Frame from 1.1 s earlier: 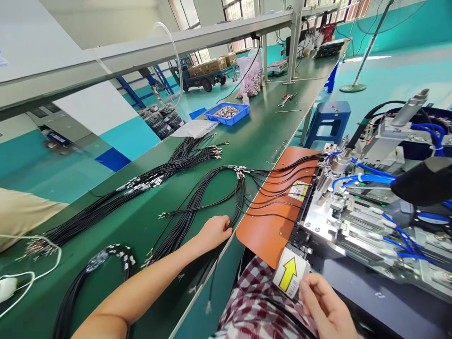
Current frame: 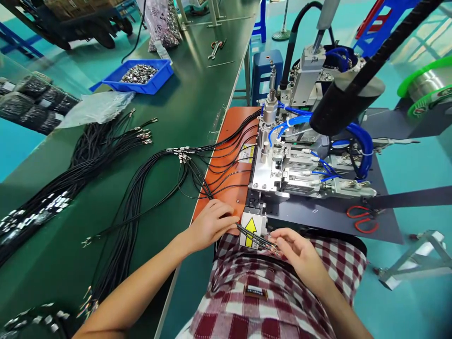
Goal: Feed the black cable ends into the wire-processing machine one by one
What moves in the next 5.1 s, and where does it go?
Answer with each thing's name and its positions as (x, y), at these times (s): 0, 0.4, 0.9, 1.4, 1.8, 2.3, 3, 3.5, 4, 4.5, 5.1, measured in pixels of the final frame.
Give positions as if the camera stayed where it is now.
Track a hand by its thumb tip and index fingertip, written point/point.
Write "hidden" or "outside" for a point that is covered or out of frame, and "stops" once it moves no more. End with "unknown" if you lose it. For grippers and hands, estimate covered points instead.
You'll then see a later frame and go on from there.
black cable: hidden (239, 218) (217, 213) stops
left hand: (234, 226)/(239, 222) (227, 218)/(230, 219) (263, 221)/(270, 223) (262, 216)/(271, 214) (261, 217)/(271, 210) (262, 218)/(271, 213) (265, 214)/(263, 215) (261, 211)/(259, 219) (262, 212)/(260, 220) (262, 214)/(262, 220) (264, 215)/(264, 221)
right hand: (277, 237)/(271, 236) (278, 228)/(274, 222) (274, 218)/(272, 218) (271, 216)/(270, 220) (268, 218)/(269, 219) (263, 220)/(264, 223) (261, 221)/(262, 227) (262, 221)/(262, 223) (266, 218)/(267, 223) (268, 225)/(264, 224) (268, 217)/(268, 221)

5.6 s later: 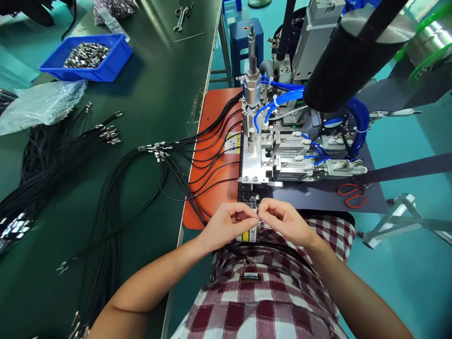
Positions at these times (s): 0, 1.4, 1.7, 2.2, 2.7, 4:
left hand: (262, 221)/(258, 222) (258, 213)/(256, 216) (256, 213)/(255, 216) (257, 214)/(255, 217) (257, 211)/(254, 214) (255, 209)/(250, 213)

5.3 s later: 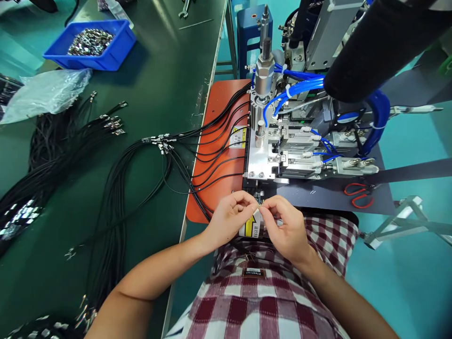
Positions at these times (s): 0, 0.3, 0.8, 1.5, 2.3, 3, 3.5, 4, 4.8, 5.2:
left hand: (263, 206)/(258, 210) (263, 207)/(262, 208) (255, 200)/(259, 198) (251, 198)/(260, 194) stops
right hand: (262, 208)/(263, 214) (263, 205)/(265, 212) (266, 197)/(268, 203) (264, 190)/(267, 198) stops

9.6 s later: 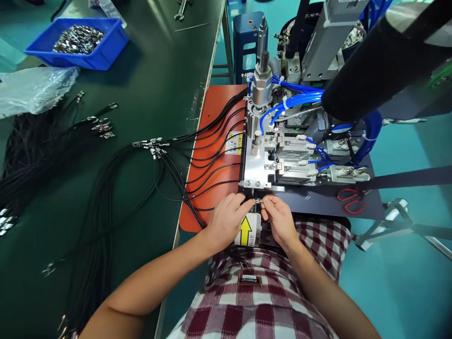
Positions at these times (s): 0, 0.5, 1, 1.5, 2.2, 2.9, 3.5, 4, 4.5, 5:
black cable: (204, 209) (204, 211) (204, 211) (214, 181) stops
left hand: (244, 209)/(253, 200) (246, 209)/(254, 201) (245, 208)/(255, 201) (223, 219)/(224, 199) (223, 239)/(227, 241) (238, 247)/(240, 250) (259, 220)/(264, 219) (258, 214)/(263, 213) (261, 217)/(264, 215) (264, 213)/(258, 213)
right hand: (264, 197)/(263, 203) (262, 201)/(261, 204) (270, 197)/(264, 203) (278, 212)/(277, 220) (289, 222)/(288, 230) (268, 223)/(266, 221) (264, 215)/(264, 218) (267, 212)/(267, 215) (267, 210)/(267, 214) (256, 217)/(258, 224)

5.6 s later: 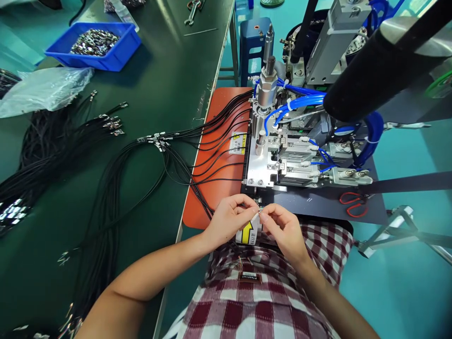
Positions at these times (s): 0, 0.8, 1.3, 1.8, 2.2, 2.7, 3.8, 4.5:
left hand: (263, 207)/(257, 213) (260, 217)/(256, 218) (261, 215)/(257, 218) stops

